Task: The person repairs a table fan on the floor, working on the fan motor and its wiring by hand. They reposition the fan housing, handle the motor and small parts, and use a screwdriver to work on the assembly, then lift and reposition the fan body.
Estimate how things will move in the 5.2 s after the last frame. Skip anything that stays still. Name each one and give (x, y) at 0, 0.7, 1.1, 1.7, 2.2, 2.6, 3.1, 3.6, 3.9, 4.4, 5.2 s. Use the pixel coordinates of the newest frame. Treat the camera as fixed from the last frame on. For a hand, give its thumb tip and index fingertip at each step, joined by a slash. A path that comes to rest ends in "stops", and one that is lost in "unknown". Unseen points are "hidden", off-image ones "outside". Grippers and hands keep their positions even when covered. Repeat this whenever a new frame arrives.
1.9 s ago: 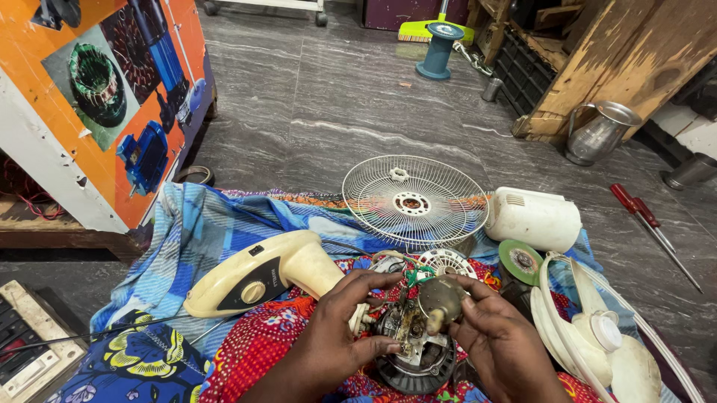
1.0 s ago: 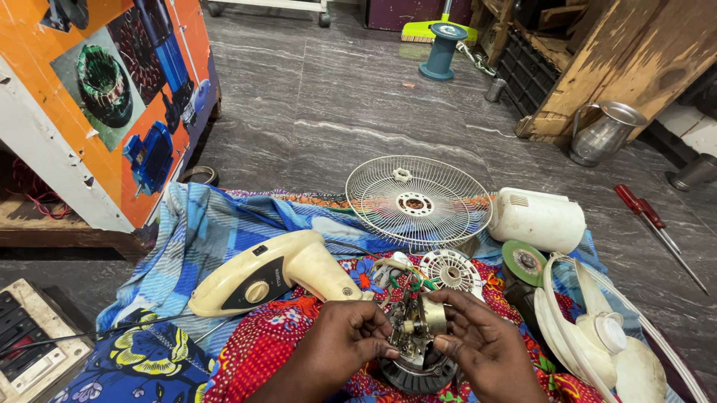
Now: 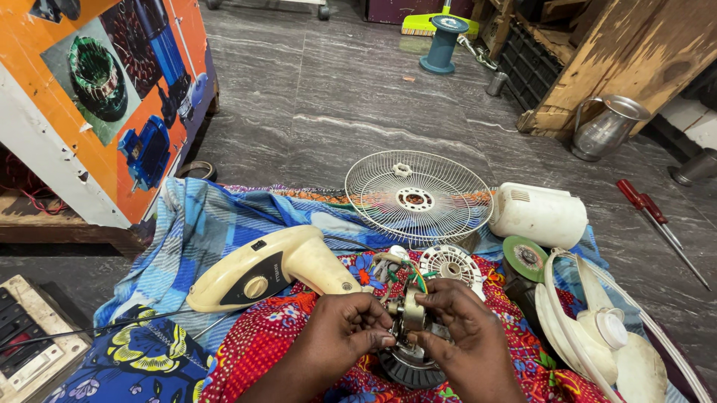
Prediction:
small round silver oscillation motor: (413, 312) (413, 310) (415, 313) (410, 311) (432, 280) (424, 309) (410, 310) (405, 311) (401, 315) (402, 311) (408, 307)
left hand: (389, 339)/(389, 328) (386, 336)/(387, 329) (387, 337)/(388, 330) (387, 336)/(386, 329) (389, 337)/(389, 328) (392, 338)/(391, 325) (389, 336)/(382, 324) (385, 319)/(373, 310) (379, 314)/(375, 278) (389, 329)/(393, 295) (382, 326)/(387, 288)
right hand: (417, 340)/(419, 306) (419, 336)/(423, 296) (417, 336)/(423, 297) (418, 335)/(416, 295) (454, 265)/(435, 278) (429, 283)/(422, 317) (416, 286)/(423, 324) (414, 284)/(416, 322) (409, 287)/(412, 325) (413, 318)/(406, 320) (418, 308)/(404, 314)

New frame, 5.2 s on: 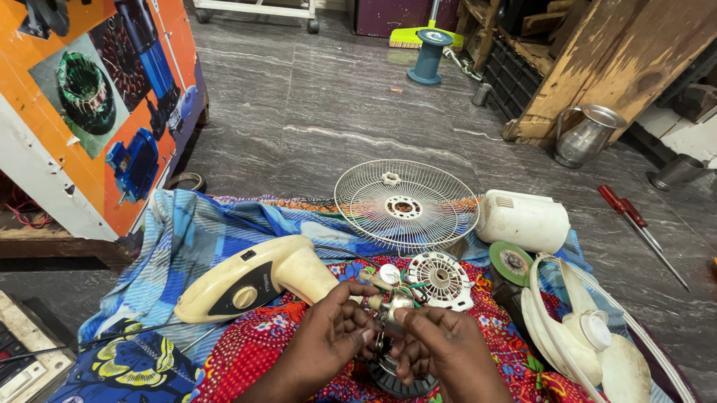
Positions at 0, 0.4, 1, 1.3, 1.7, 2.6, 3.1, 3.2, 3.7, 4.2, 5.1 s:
fan motor with black ribbed housing: (403, 365) (404, 365) (404, 365) (404, 364) (405, 364) (406, 363) (406, 363) (406, 362) (404, 363) (405, 361) (409, 350)
left hand: (373, 334)/(377, 296) (373, 344)/(378, 300) (371, 338)/(375, 298) (375, 345)/(374, 325) (376, 347)/(375, 336) (378, 336)/(381, 338) (377, 339)/(373, 349) stops
right hand: (408, 315)/(395, 322) (406, 312)/(394, 327) (410, 310)/(397, 322) (413, 310)/(399, 322) (417, 313)/(402, 321) (408, 312)/(404, 315) (402, 304)/(404, 320) (402, 307)/(405, 317) (400, 322)/(401, 311) (417, 326)/(418, 324) (392, 352)/(391, 334)

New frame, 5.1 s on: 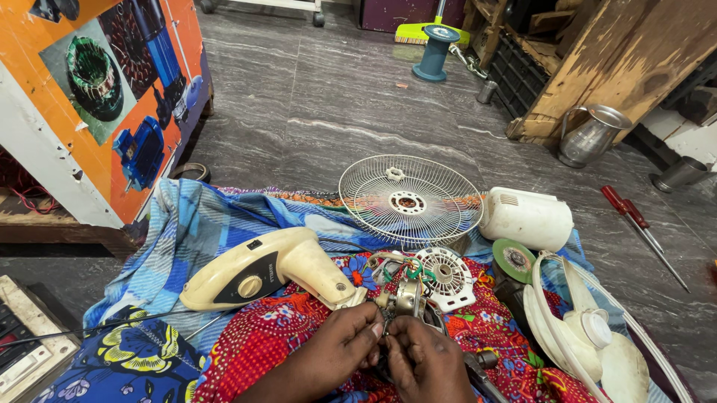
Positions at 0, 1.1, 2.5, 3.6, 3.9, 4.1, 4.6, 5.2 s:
small round silver oscillation motor: (409, 299) (413, 298) (416, 297) (414, 300) (410, 298) (398, 303) (394, 317) (402, 312)
left hand: (380, 329)/(378, 342) (381, 330)/(378, 348) (386, 323)/(380, 346) (393, 275)/(387, 284) (392, 273)/(392, 288) (377, 275)/(376, 287) (380, 287)/(378, 307) (389, 283)/(386, 301)
right hand: (393, 346)/(392, 328) (395, 344)/(396, 330) (397, 345)/(396, 330) (437, 308)/(430, 303) (431, 305)/(427, 304) (426, 313)/(423, 309) (418, 332)/(416, 329) (462, 326)/(462, 314)

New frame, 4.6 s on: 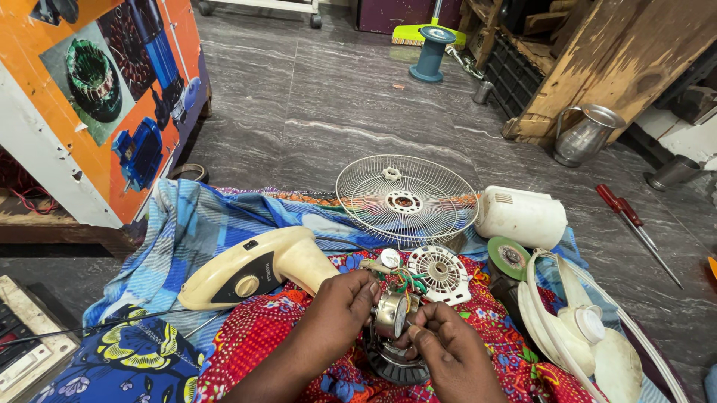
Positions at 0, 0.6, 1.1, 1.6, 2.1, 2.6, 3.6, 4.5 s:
left hand: (377, 285)/(375, 304) (385, 281)/(382, 299) (383, 280)/(384, 298) (367, 277)/(371, 291) (369, 312)/(376, 317) (374, 312)/(378, 320) (374, 317)/(377, 321) (364, 322)/(371, 314)
right hand: (414, 329)/(413, 327) (458, 324)/(458, 312) (393, 340)/(404, 290) (396, 340)/(405, 292) (395, 334)/(399, 289) (401, 333)/(398, 290) (399, 328)/(397, 286) (397, 325)/(398, 292)

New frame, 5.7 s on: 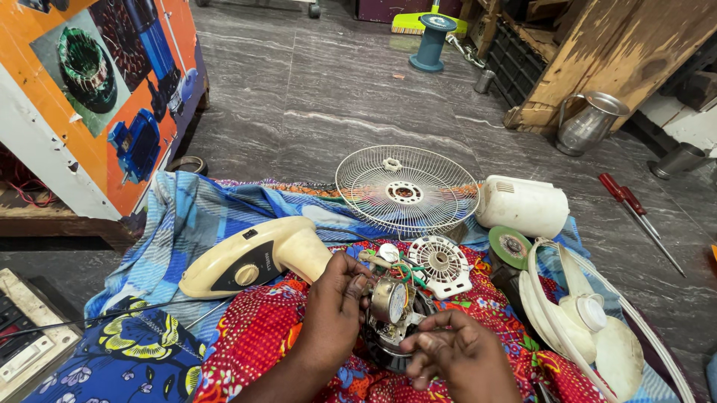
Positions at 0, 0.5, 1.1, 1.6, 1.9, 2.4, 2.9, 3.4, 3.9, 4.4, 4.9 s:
left hand: (364, 277)/(368, 279) (363, 280)/(366, 281) (367, 279)/(369, 280) (369, 280)/(371, 281) (370, 279)/(371, 280) (373, 280)/(372, 282) (373, 278)/(373, 280) (374, 279)/(374, 279) (372, 279)/(373, 278) (362, 277)/(364, 275) (367, 318)/(371, 317)
right hand: (425, 337)/(422, 328) (414, 345)/(404, 332) (401, 343)/(393, 328) (392, 324)/(413, 322) (392, 324)/(414, 323) (389, 322)/(408, 323) (385, 322)/(395, 334) (392, 348)/(391, 323) (389, 347)/(384, 318) stops

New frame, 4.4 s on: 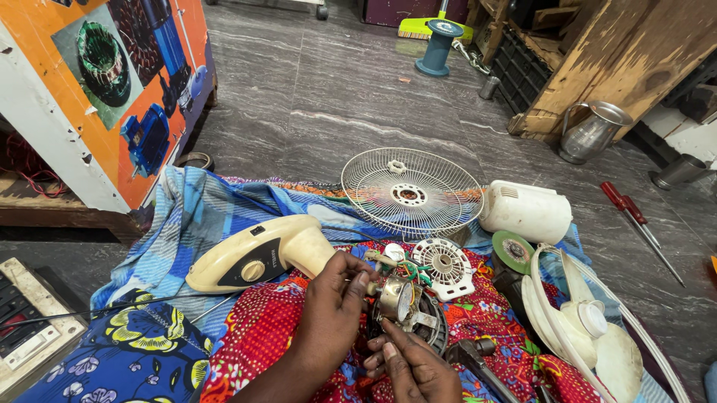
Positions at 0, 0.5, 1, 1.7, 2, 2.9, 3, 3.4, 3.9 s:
left hand: (365, 277)/(367, 275) (369, 318)/(373, 318) (369, 319)/(378, 316) (371, 322)/(377, 317) (372, 321)/(377, 323) (370, 323)/(375, 315) (369, 323)/(375, 315) (373, 319)/(377, 327) (366, 313)/(374, 313)

